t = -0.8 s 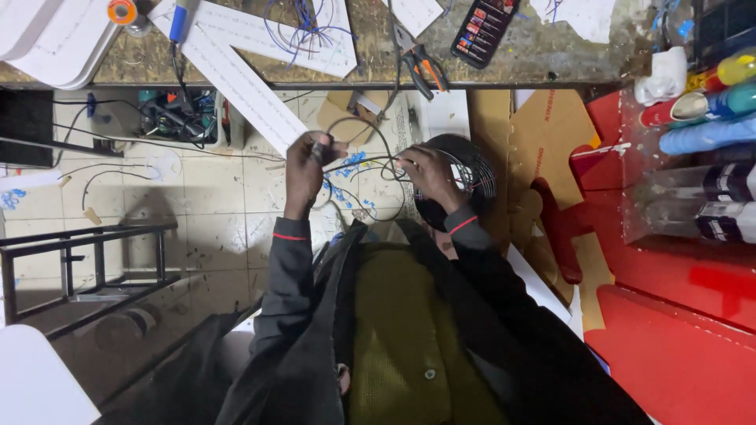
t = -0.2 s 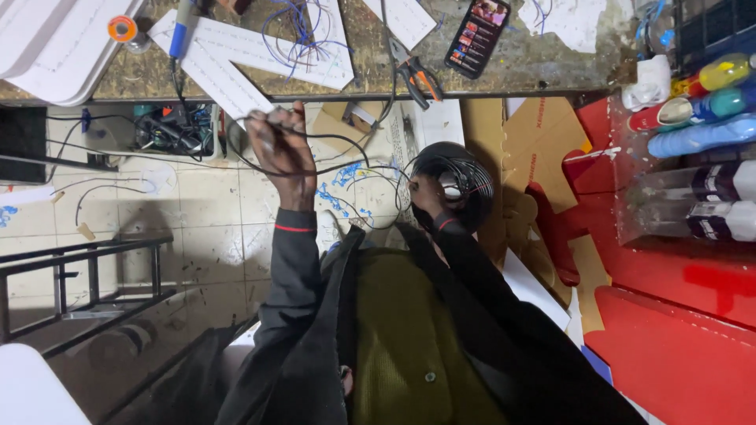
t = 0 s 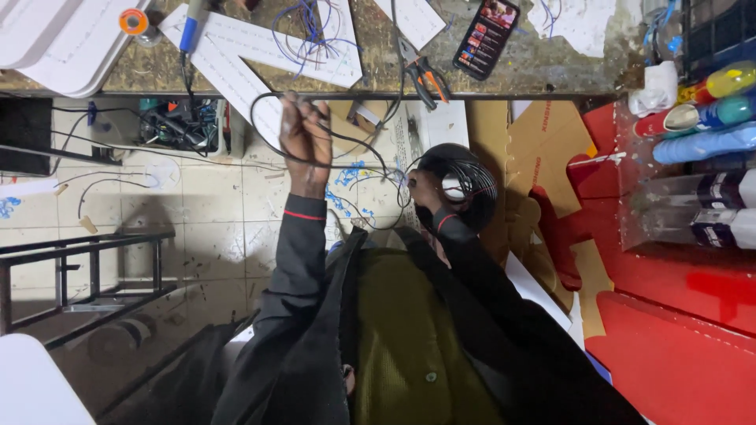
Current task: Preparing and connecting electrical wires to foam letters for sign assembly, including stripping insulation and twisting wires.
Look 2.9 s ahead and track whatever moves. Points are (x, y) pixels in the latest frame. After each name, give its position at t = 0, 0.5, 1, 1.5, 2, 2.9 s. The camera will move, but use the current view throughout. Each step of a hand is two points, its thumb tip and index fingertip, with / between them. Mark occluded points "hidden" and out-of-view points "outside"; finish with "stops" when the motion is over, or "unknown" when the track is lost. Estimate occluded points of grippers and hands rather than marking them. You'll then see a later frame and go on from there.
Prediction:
black electrical cable: (337, 142) (358, 135) (393, 132) (394, 107) (370, 175) (383, 85)
left hand: (283, 102)/(290, 100) (311, 81)/(319, 80) (391, 121)/(397, 129) (361, 163)/(367, 165) (347, 139)/(363, 141) (361, 166)/(369, 157)
right hand: (408, 181)/(405, 176) (395, 169)/(384, 169) (416, 143)/(405, 114) (514, 63)/(522, 31) (441, 156)/(428, 162) (455, 72)/(461, 60)

